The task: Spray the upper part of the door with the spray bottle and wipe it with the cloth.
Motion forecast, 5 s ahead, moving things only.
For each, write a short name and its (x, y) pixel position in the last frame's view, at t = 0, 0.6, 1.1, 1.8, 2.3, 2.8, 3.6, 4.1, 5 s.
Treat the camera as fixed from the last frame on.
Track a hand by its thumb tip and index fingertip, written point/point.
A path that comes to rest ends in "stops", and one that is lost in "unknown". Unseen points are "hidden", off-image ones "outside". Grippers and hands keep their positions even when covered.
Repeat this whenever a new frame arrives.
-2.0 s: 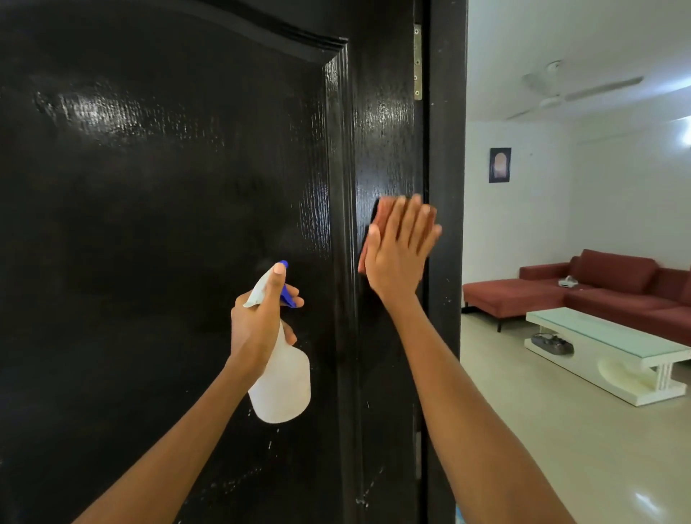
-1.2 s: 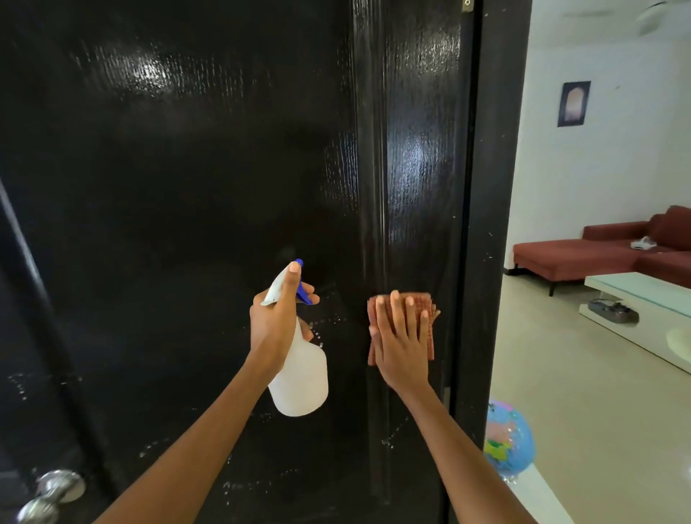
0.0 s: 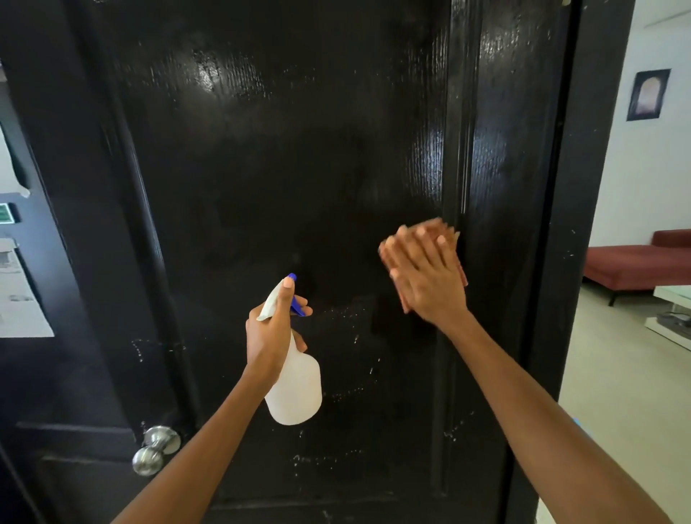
white spray bottle with blue trigger: (290, 362) (229, 372) (170, 388) (73, 405) (84, 410) outside outside outside (8, 456)
red checkered cloth: (423, 263) (349, 353) (354, 333) (214, 346) (284, 353) (165, 234) (180, 318) (93, 176) (176, 299)
left hand: (284, 282)/(301, 305) (228, 296)/(250, 317) (175, 312)/(200, 333) (66, 323)/(108, 341) (85, 331)/(114, 348) outside/(35, 307) outside/(25, 315) outside/(5, 315) (7, 368)/(50, 385)
right hand: (398, 262)/(399, 229) (336, 368)/(325, 338) (339, 318)/(369, 304) (202, 364)/(186, 335) (271, 338)/(306, 327) (144, 242)/(128, 203) (161, 339)/(134, 310) (57, 197)/(42, 154) (150, 313)/(151, 277)

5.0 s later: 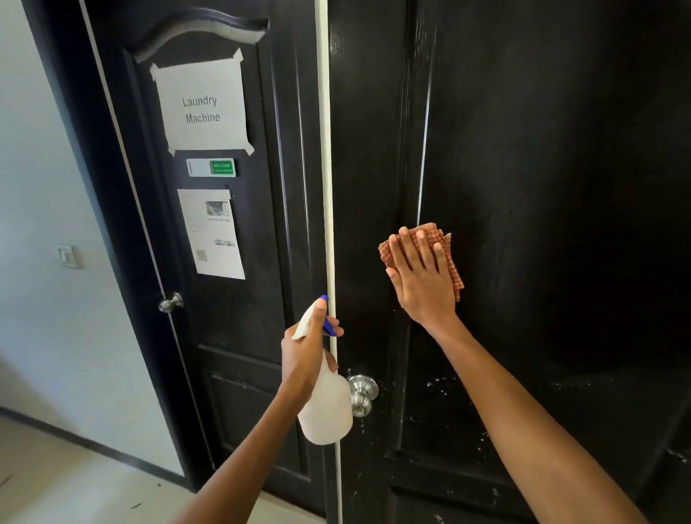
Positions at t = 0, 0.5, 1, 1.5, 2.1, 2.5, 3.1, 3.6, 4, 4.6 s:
white spray bottle with blue trigger: (323, 381) (345, 400) (349, 391) (362, 417) (394, 443) (406, 477) (410, 461) (415, 454) (399, 473) (396, 510)
red checkered cloth: (422, 264) (426, 352) (427, 259) (427, 379) (468, 353) (462, 364) (521, 360) (559, 385) (491, 415) (437, 430)
left hand: (320, 306)/(336, 326) (346, 324)/(359, 347) (346, 318)/(360, 340) (359, 346)/(369, 361) (388, 379)/(397, 395) (406, 419)/(415, 427) (420, 423)/(424, 418) (429, 415)/(429, 410) (409, 436)/(411, 430) (406, 474)/(409, 459)
right hand: (394, 273)/(400, 240) (411, 372)/(396, 341) (398, 269)/(407, 237) (411, 392)/(397, 364) (443, 359)/(449, 330) (437, 367)/(443, 342) (495, 357)/(506, 331) (530, 380)/(554, 356) (461, 405)/(484, 388) (423, 444)/(411, 425)

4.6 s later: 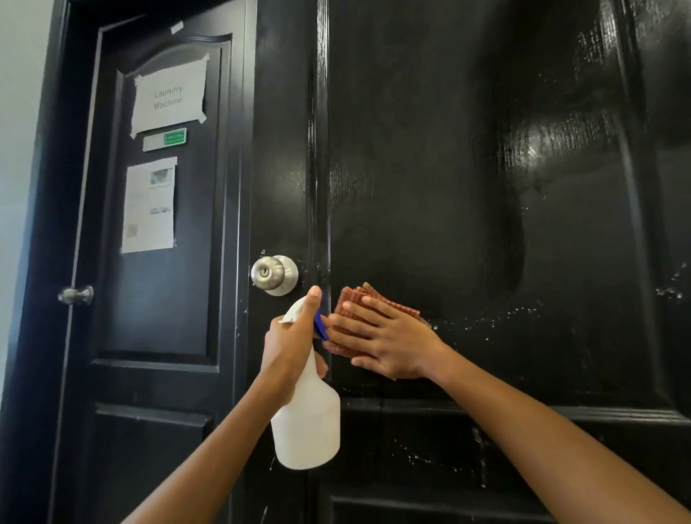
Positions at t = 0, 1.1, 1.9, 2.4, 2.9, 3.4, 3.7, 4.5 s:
white spray bottle with blue trigger: (306, 392) (267, 431) (240, 433) (227, 446) (186, 468) (164, 492) (176, 507) (206, 494)
red checkered cloth: (375, 323) (360, 371) (339, 294) (325, 338) (280, 323) (287, 348) (308, 417) (293, 327)
left hand: (314, 292)/(327, 318) (275, 319)/(293, 348) (251, 321)/(270, 348) (233, 332)/(254, 358) (194, 351)/(213, 367) (174, 371)/(196, 382) (192, 382)/(215, 403) (216, 375)/(237, 390)
right hand: (359, 352)/(340, 318) (339, 401)/(319, 368) (308, 306)/(308, 271) (289, 350)/(295, 313) (249, 351)/(239, 317) (252, 394)/(241, 357) (285, 455)/(261, 426) (269, 355)/(257, 321)

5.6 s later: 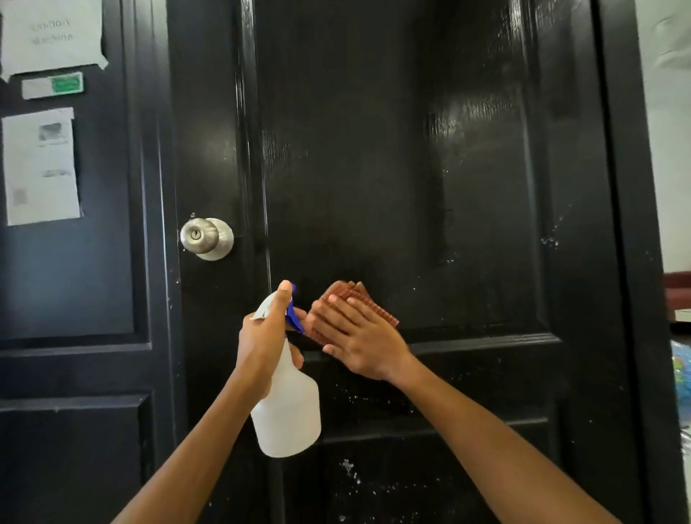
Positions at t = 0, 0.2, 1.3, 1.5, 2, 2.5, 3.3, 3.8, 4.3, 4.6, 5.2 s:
white spray bottle with blue trigger: (285, 384) (290, 400) (260, 450) (255, 449) (208, 464) (237, 473) (252, 472) (328, 452) (329, 445) (348, 447) (400, 436)
red checkered cloth: (351, 317) (448, 297) (431, 359) (392, 373) (288, 370) (382, 363) (327, 363) (477, 362) (424, 364) (511, 365) (529, 360)
left hand: (287, 287)/(304, 316) (294, 302)/(308, 331) (272, 349)/(284, 383) (271, 348)/(283, 383) (214, 358)/(233, 386) (248, 366)/(266, 399) (260, 365)/(279, 394) (334, 350)/(349, 380) (336, 346)/(350, 377) (356, 351)/(370, 381) (412, 344)/(422, 373)
right hand: (334, 341)/(325, 304) (429, 302)/(440, 267) (403, 357)/(431, 330) (359, 376)/(380, 343) (253, 385)/(262, 345) (354, 375)/(358, 338) (302, 382)/(300, 344) (449, 354)/(469, 330) (395, 364)/(408, 331) (488, 347)/(511, 330) (508, 352)/(520, 324)

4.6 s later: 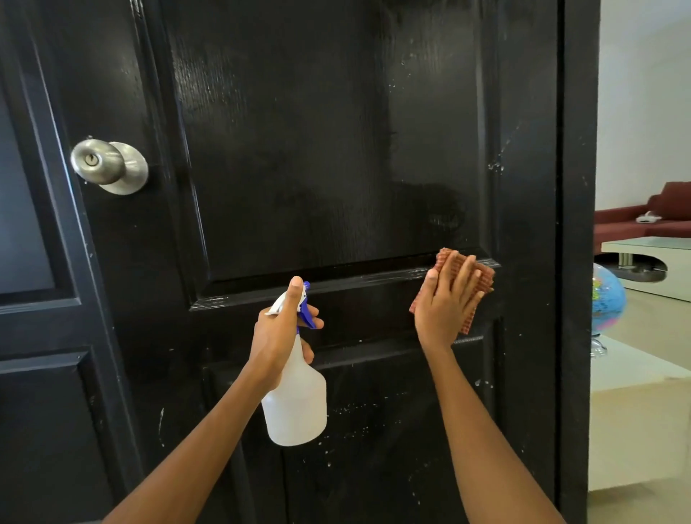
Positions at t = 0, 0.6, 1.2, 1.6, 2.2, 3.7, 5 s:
white spray bottle with blue trigger: (294, 376) (345, 361) (293, 392) (277, 399) (325, 365) (327, 255) (360, 222)
red checkered cloth: (453, 290) (470, 284) (368, 300) (433, 295) (429, 291) (416, 203) (465, 84)
left hand: (297, 283)/(316, 313) (356, 273)/(368, 302) (291, 300)/(308, 327) (280, 304)/(299, 332) (334, 270)/(349, 302) (332, 148)/(347, 193) (370, 112)/(382, 159)
right hand: (433, 274)/(456, 257) (452, 278)/(464, 251) (339, 298)/(349, 269) (409, 290)/(415, 265) (412, 288)/(424, 257) (386, 217)/(398, 178) (441, 85)/(457, 45)

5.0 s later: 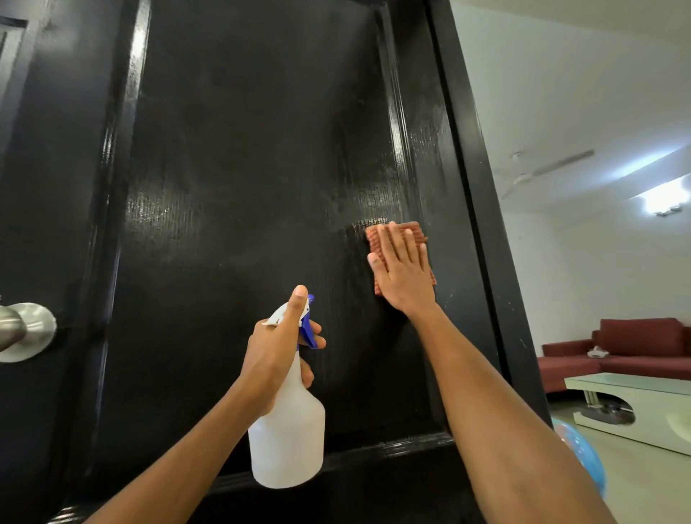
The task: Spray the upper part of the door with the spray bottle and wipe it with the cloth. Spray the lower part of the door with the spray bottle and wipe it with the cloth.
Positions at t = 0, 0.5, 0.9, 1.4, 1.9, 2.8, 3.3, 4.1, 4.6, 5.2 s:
white spray bottle with blue trigger: (287, 404) (326, 438) (332, 437) (337, 448) (365, 498) (372, 255) (400, 206) (431, 312) (458, 504) outside
red checkered cloth: (399, 258) (466, 361) (455, 320) (458, 333) (492, 456) (450, 224) (467, 258) (472, 287) (497, 449) outside
left hand: (302, 291)/(317, 330) (341, 320)/(354, 358) (347, 325)/(360, 352) (358, 337)/(369, 373) (384, 380)/(394, 419) (376, 179)/(395, 215) (402, 162)/(419, 198) (409, 270)/(423, 308) (445, 434)/(455, 472) outside
right hand: (378, 258)/(390, 228) (448, 340)/(475, 328) (433, 317)/(450, 289) (434, 327)/(455, 301) (476, 445)/(504, 427) (435, 202)/(460, 194) (462, 250)/(486, 245) (453, 292)/(466, 270) (467, 463)/(478, 425) outside/(503, 508)

